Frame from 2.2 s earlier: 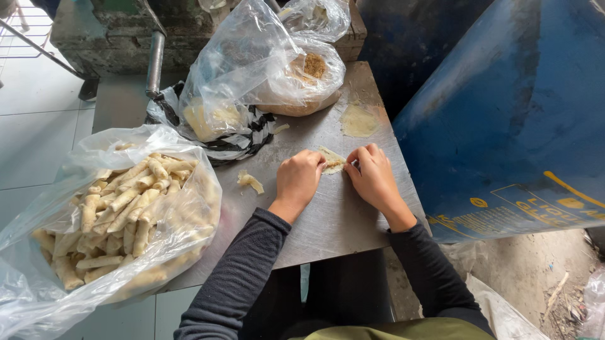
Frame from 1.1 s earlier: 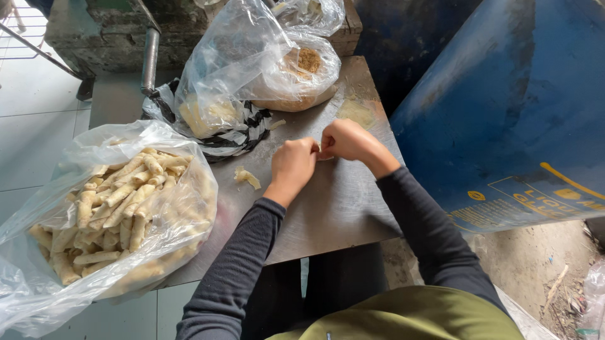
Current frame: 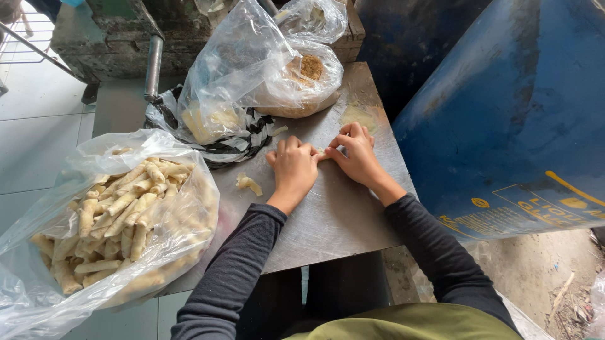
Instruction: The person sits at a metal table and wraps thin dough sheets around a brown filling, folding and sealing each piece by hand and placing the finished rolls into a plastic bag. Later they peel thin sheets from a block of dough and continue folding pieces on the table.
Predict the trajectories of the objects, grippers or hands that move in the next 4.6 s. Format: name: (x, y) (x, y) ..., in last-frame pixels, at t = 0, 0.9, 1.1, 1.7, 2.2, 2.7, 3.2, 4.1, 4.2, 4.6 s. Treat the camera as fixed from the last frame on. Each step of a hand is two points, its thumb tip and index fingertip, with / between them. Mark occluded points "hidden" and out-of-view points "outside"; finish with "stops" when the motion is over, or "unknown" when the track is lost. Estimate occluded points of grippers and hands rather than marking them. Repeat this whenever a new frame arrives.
filled dough roll: (322, 155) (320, 143) (319, 145) (230, 166) (87, 199) stops
thin dough wrapper: (359, 117) (359, 117) (359, 117) (351, 116) (378, 120) (316, 160) (319, 162) (315, 162) stops
small clear plastic spoon: (293, 55) (293, 55) (293, 55) (293, 55) (293, 55) (293, 55) (298, 58) (327, 60) (328, 63) (328, 148)
left hand: (318, 156)/(315, 155) (313, 130)/(309, 132) (325, 145)/(316, 142) (117, 227)/(105, 232) (292, 137)/(290, 123) (300, 149)/(295, 148) (307, 166)/(301, 150) (303, 164)/(296, 151) stops
right hand: (326, 153)/(331, 150) (325, 121)/(329, 118) (348, 130)/(352, 123) (347, 131)/(348, 131) (387, 95)/(388, 97) (317, 131)/(317, 126) (308, 63)/(305, 56) (351, 46)/(342, 47) (363, 53)/(354, 54) (358, 137)/(349, 138)

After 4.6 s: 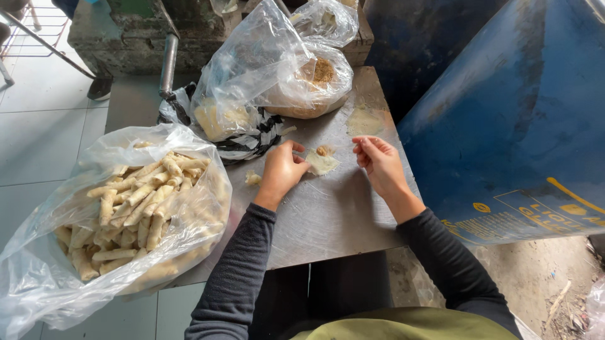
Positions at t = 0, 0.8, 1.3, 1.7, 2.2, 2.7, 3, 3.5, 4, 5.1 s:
small clear plastic spoon: (336, 149) (334, 166) (329, 69) (307, 57) stops
left hand: (307, 164)/(301, 151) (306, 162)/(299, 150) (306, 163)/(306, 151) (315, 164)/(312, 152) (316, 164)/(311, 155) (316, 166)/(311, 162) (313, 161)/(311, 156) (316, 166)/(311, 163) (315, 167)/(310, 162) (308, 156)/(301, 153)
right hand: (364, 139)/(355, 140) (363, 175)/(350, 172) (340, 83)/(341, 64) (336, 166)/(341, 156) (327, 168)/(329, 155) (323, 176)/(321, 168) (319, 166)/(323, 161) (323, 167)/(324, 161) (323, 169)/(324, 161) (322, 158)/(317, 155)

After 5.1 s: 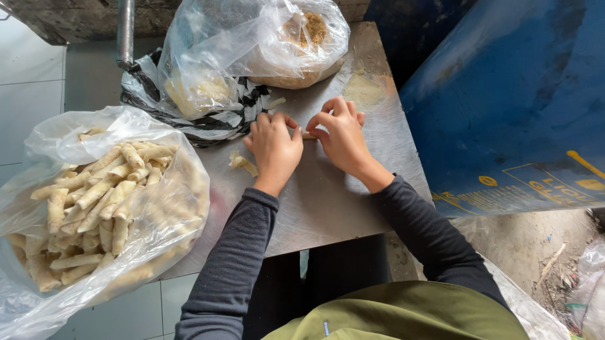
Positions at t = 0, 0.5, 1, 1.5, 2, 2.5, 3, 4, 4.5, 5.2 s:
thin dough wrapper: hidden hidden hidden hidden hidden (362, 93) (375, 84) (314, 138) (309, 135) (311, 132)
triangular dough wrapper: hidden hidden hidden hidden hidden hidden hidden hidden (317, 120) (330, 165)
left hand: (300, 131)/(292, 128) (310, 131)/(305, 124) (147, 211)/(144, 216) (111, 241)/(63, 243) (334, 131)/(336, 131) (333, 106)/(335, 97) (347, 100)/(336, 92) (297, 146)/(290, 129) (299, 128)/(283, 119) (259, 110)/(254, 109)
right hand: (315, 133)/(309, 130) (337, 134)/(312, 107) (349, 105)/(332, 92) (366, 96)/(356, 81) (354, 107)/(354, 104) (361, 96)/(365, 90) (383, 70)/(381, 71) (344, 147)/(347, 132) (320, 121)/(326, 120) (333, 155)/(332, 151)

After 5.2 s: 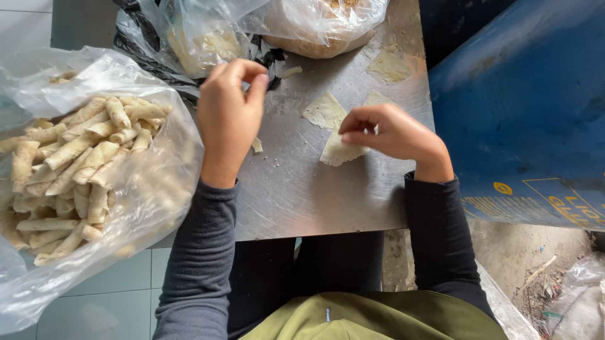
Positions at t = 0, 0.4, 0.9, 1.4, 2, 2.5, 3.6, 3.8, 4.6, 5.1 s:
small clear plastic spoon: hidden hidden outside outside outside outside (335, 113) (334, 124) outside outside
left hand: (271, 77)/(266, 75) (303, 104)/(288, 94) (315, 114)/(301, 108) (318, 113)/(306, 109) (300, 108)/(300, 101) (306, 112)/(300, 102) (304, 112)/(301, 104) (306, 111)/(303, 102) (316, 117)/(319, 101) (319, 125)/(317, 119)
right hand: (346, 139)/(345, 134) (370, 50)/(380, 35) (329, 8)/outside outside outside outside (363, 115)/(355, 111) (363, 130)/(353, 126) (356, 39)/(380, 5) (342, 120)/(348, 112)

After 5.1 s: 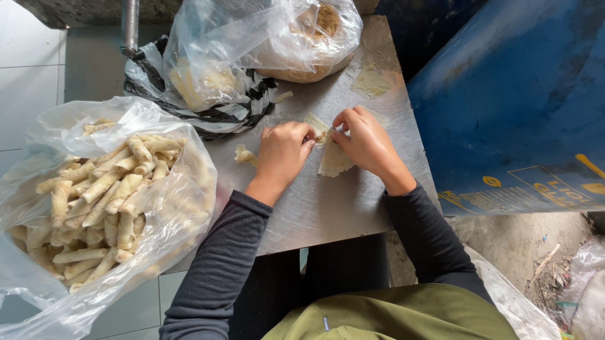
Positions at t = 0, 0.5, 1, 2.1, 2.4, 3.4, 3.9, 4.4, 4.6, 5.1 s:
thin dough wrapper: (319, 131) (315, 129) (312, 131) (312, 124) (313, 126) (312, 117) (313, 108) (219, 159) (84, 230) hidden
triangular dough wrapper: (334, 161) (334, 161) (334, 161) (334, 161) (334, 161) (334, 161) (334, 161) (331, 169) (326, 170) (316, 159)
left hand: (314, 142)/(311, 137) (309, 140)/(305, 139) (309, 134)/(304, 131) (310, 128)/(302, 126) (311, 129)/(306, 124) (304, 114)/(299, 113) (310, 114)/(309, 106) (224, 164)/(218, 163) (103, 235)/(86, 235) (298, 168)/(290, 158)
right hand: (334, 135)/(339, 127) (321, 133)/(326, 120) (314, 144)/(312, 133) (317, 125)/(321, 125) (317, 128)/(321, 124) (319, 113)/(317, 109) (337, 113)/(317, 89) (334, 176)/(333, 161) (332, 172)/(333, 161) (316, 153)/(317, 147)

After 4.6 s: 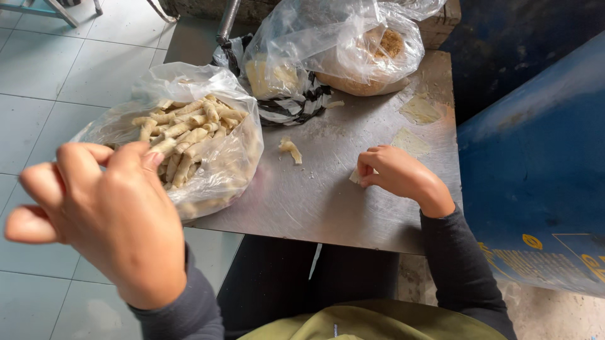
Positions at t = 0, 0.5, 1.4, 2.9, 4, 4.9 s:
triangular dough wrapper: (357, 176) (350, 162) (361, 159) stops
small clear plastic spoon: hidden hidden (406, 41) (384, 30) (387, 35) (388, 39)
left hand: (164, 169)/(153, 164) (333, 167)/(327, 156) (345, 158)/(342, 152) stops
right hand: (363, 184)/(366, 174) (352, 160)/(355, 155) (410, 46)/(409, 36) (386, 163)/(360, 149) (385, 72)/(389, 49) (412, 18)/(403, 25)

